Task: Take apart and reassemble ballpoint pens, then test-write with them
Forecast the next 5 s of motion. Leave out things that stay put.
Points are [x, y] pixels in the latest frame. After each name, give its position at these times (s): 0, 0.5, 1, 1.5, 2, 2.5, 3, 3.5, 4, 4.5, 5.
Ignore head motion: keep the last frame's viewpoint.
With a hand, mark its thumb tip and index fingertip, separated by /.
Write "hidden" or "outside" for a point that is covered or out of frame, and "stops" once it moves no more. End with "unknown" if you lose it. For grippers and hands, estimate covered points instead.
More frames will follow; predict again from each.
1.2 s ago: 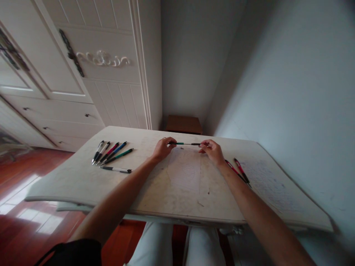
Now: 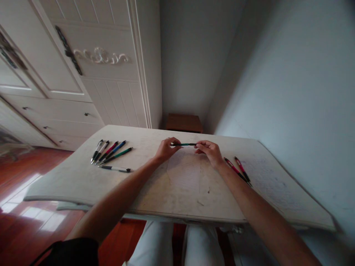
left hand: [180, 146]/[180, 145] [182, 148]/[182, 144] [181, 142]/[179, 145] [178, 138]/[177, 149] [184, 145]/[180, 138] [183, 145]/[179, 138] [182, 147]/[181, 138] [182, 147]/[179, 136] [182, 144]/[180, 140] [181, 145]/[180, 141] [182, 144]/[180, 143]

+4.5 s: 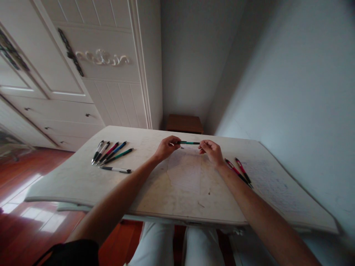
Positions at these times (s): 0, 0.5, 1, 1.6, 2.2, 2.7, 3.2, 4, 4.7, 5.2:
green ballpoint pen: [188, 143] [188, 144] [188, 144] [187, 145] [187, 145] [184, 139] [176, 127] [180, 131] [182, 141] [182, 142]
small metal pen tip cone: [183, 148] [183, 148] [183, 148] [183, 148] [183, 148] [183, 148] [183, 148] [189, 150] [193, 151] [204, 143]
left hand: [182, 145]/[180, 142] [182, 145]/[180, 144] [181, 145]/[180, 145] [182, 146]/[181, 144] [181, 144]/[181, 143] [177, 140]/[176, 139] [170, 133]/[169, 135] [174, 136]/[172, 137] [177, 142]/[174, 140] [176, 142]/[174, 140]
right hand: [200, 142]/[200, 146] [200, 142]/[200, 145] [200, 143]/[200, 144] [199, 144]/[200, 148] [198, 146]/[199, 152] [212, 137]/[201, 146] [192, 152]/[189, 145] [186, 155]/[184, 154] [194, 153]/[190, 153] [205, 143]/[204, 143]

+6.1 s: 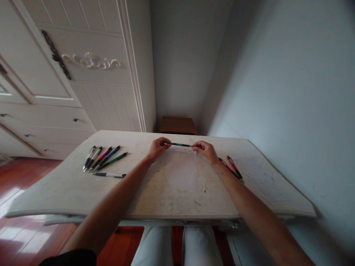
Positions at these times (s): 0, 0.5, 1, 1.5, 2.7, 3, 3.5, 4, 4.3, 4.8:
green ballpoint pen: [177, 144] [179, 145] [182, 143] [183, 142] [182, 144] [182, 144] [182, 144] [183, 144] [183, 145] [168, 146]
left hand: [172, 145]/[170, 143] [173, 146]/[172, 144] [174, 143]/[173, 139] [174, 145]/[170, 132] [172, 139]/[173, 147] [177, 148]/[175, 139] [176, 146]/[174, 145] [176, 144]/[175, 148] [176, 146]/[176, 144] [160, 129]/[164, 138]
right hand: [192, 148]/[193, 147] [192, 146]/[192, 151] [195, 142]/[195, 149] [196, 142]/[195, 148] [196, 142]/[195, 149] [196, 142]/[195, 149] [196, 142]/[195, 149] [196, 142]/[195, 149] [195, 143]/[197, 152] [201, 139]/[196, 150]

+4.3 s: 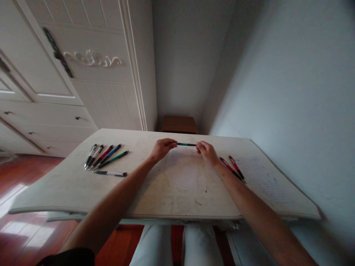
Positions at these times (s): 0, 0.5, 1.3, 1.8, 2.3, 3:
green ballpoint pen: [184, 144] [169, 145] [170, 150] [172, 151] stops
left hand: [178, 145]/[177, 143] [161, 127]/[165, 137] [164, 136]/[170, 136] [167, 137]/[171, 136] stops

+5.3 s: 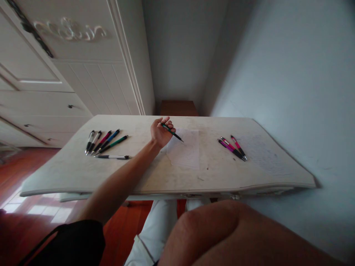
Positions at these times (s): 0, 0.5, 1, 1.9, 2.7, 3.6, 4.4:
green ballpoint pen: [171, 132] [176, 134] [182, 134] [183, 136] [204, 129] stops
left hand: [164, 118]/[166, 119] [170, 122]/[172, 117] [178, 116]/[184, 119] [178, 124]/[182, 116] [176, 135]/[176, 131] [178, 135]/[177, 130] [177, 135]/[175, 129]

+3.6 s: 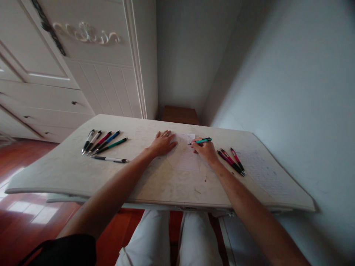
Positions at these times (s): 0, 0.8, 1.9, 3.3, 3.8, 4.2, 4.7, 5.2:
right hand: [193, 143]/[191, 144] [193, 145]/[193, 149] [190, 148]/[190, 152] [188, 150]/[187, 152] [188, 150]/[188, 152] [192, 149]/[193, 152] [194, 147]/[194, 150] [191, 149]/[191, 153]

